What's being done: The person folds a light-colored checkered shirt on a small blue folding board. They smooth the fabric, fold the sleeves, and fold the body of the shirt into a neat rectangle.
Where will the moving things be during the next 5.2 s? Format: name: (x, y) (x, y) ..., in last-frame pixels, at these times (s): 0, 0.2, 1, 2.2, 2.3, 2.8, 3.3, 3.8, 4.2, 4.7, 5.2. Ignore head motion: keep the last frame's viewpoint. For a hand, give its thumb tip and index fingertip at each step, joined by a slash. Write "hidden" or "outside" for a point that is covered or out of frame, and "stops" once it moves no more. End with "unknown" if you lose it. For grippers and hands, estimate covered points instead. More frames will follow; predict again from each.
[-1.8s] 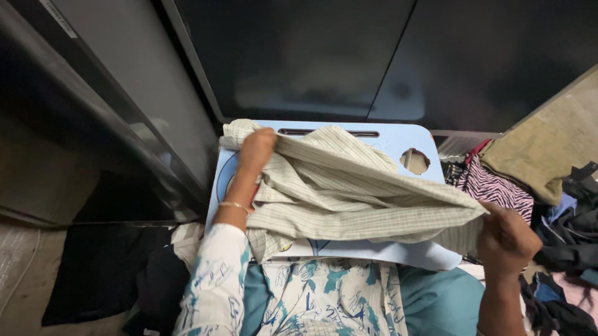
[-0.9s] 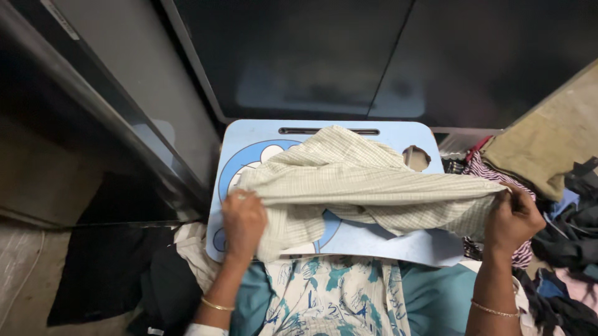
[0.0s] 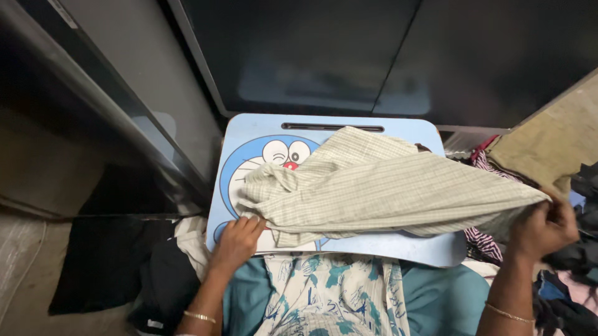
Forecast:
light checkered garment: (383, 189) (386, 193) (378, 194) (381, 196) (381, 194) (380, 199) (381, 199) (379, 197) (346, 183) (338, 181) (355, 172)
left hand: (257, 231)/(263, 218) (262, 232)/(264, 217) (253, 208)/(248, 197) (273, 236)/(266, 227) (275, 239)/(267, 227) (242, 197)/(256, 187) (253, 226)/(255, 218) (261, 225)/(263, 219) (178, 166)/(191, 143) (184, 159)/(185, 146) (401, 234)/(405, 222)
right hand: (544, 205)/(542, 195) (551, 212)/(551, 203) (543, 221)/(540, 209) (545, 222)/(543, 208) (546, 222)/(544, 206) (546, 220)/(545, 207) (540, 221)/(538, 206) (541, 218)/(540, 205) (498, 204)/(492, 194) (506, 187)/(502, 178) (394, 242)/(405, 186)

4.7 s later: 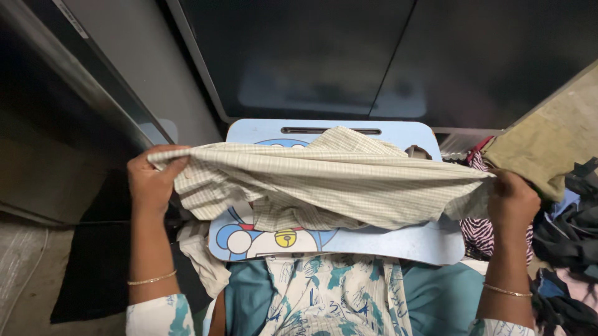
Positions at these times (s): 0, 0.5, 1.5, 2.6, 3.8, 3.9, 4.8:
light checkered garment: (336, 181) (352, 170) (421, 212) (415, 210) (411, 213) (410, 213) (437, 192)
left hand: (186, 161)/(187, 149) (398, 229)/(401, 217) (408, 218)/(413, 197) (390, 220)/(397, 218) (297, 199)/(296, 190) (294, 194)/(299, 192) (351, 89)/(353, 85)
right hand: (500, 184)/(495, 175) (392, 238)/(401, 183) (592, 315)/outside (440, 248)/(449, 240) (507, 239)/(499, 227) (511, 240)/(502, 228) (543, 236)/(532, 214)

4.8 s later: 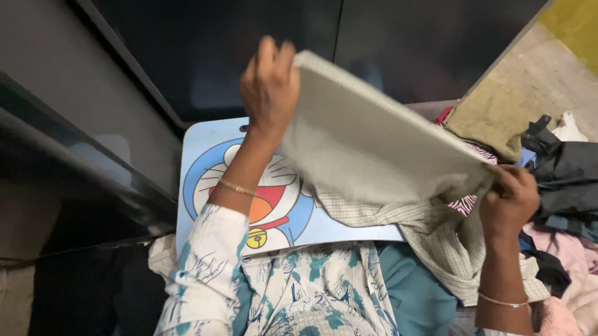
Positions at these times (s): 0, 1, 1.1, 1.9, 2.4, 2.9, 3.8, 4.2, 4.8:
light checkered garment: (392, 163) (386, 176) (384, 173) (353, 116) (317, 172) (322, 175) (331, 174) (347, 169) (322, 175)
left hand: (290, 70)/(290, 64) (353, 228)/(356, 202) (355, 218)/(359, 190) (192, 61)/(206, 67) (192, 215)/(180, 206) (202, 214)/(188, 199) (234, 188)/(230, 182) (247, 176)/(238, 152) (226, 188)/(223, 181)
right hand: (498, 192)/(486, 172) (422, 221)/(421, 217) (437, 208)/(435, 211) (453, 144)/(456, 142) (358, 206)/(362, 203) (361, 204)/(354, 196) (255, 191)/(249, 179) (262, 153)/(278, 153) (303, 115)/(297, 107)

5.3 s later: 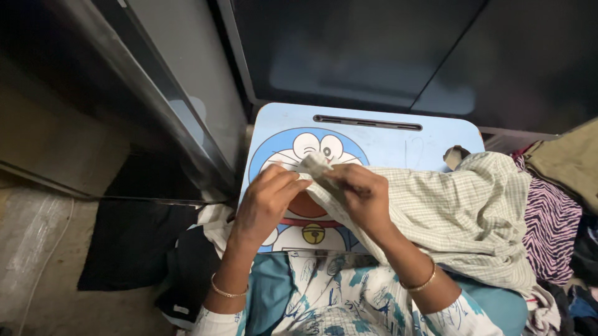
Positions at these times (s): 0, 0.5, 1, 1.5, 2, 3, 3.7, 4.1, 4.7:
light checkered garment: (430, 207) (437, 212) (423, 196) (402, 207) (404, 206) (426, 201) (411, 176) (421, 125) (383, 186)
left hand: (298, 191)/(307, 178) (305, 195)/(309, 167) (264, 165)/(268, 153) (257, 141)/(256, 130) (250, 130)/(250, 121) (263, 136)/(268, 128) (256, 94)/(255, 89) (230, 126)/(234, 112) (255, 215)/(259, 213)
right hand: (340, 183)/(327, 171) (338, 202)/(320, 188) (373, 217)/(376, 210) (462, 243)/(455, 232) (431, 269)/(428, 263) (577, 215)/(582, 218) (561, 184)/(560, 180) outside (390, 215)/(382, 205)

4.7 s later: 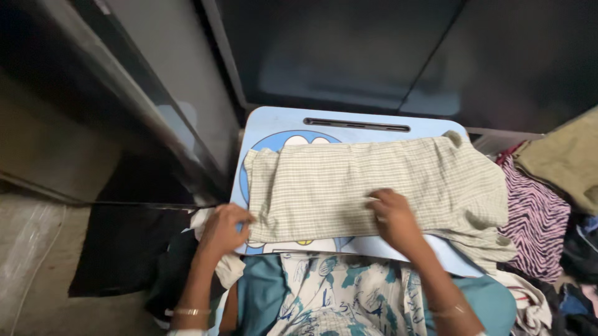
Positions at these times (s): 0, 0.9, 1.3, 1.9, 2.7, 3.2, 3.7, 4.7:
left hand: (247, 218)/(251, 216) (272, 161)/(274, 158) (289, 151)/(287, 150) (296, 155)/(297, 151) (251, 175)/(243, 170) (229, 164)/(224, 166) (265, 240)/(255, 243) (239, 235)/(233, 222)
right hand: (382, 216)/(373, 206) (320, 211)/(322, 193) (322, 210)/(323, 194) (322, 211)/(322, 194) (323, 210)/(322, 196) (318, 224)/(316, 209) (292, 254)/(284, 242) (281, 258)/(275, 250)

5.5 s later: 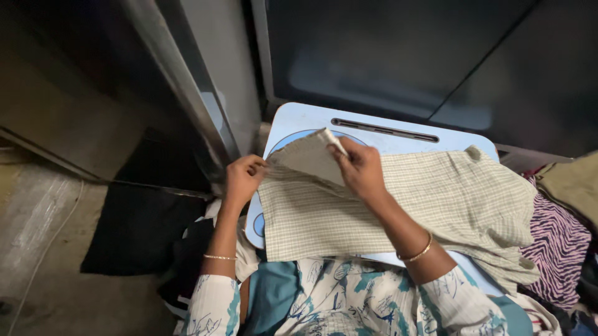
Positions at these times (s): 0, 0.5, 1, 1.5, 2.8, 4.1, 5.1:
light checkered garment: (406, 201) (403, 196) (396, 199) (397, 202) (392, 205) (392, 210) (389, 212)
left hand: (269, 169)/(265, 163) (272, 164)/(270, 158) (257, 163)/(254, 162) (259, 159)/(258, 158) (237, 179)/(238, 177) (254, 217)/(249, 225) (447, 258)/(454, 252)
right hand: (332, 148)/(334, 152) (328, 130)/(324, 119) (284, 250)/(272, 235) (286, 252)/(276, 232) (274, 247)/(264, 229) (262, 277)/(257, 247) (478, 263)/(480, 252)

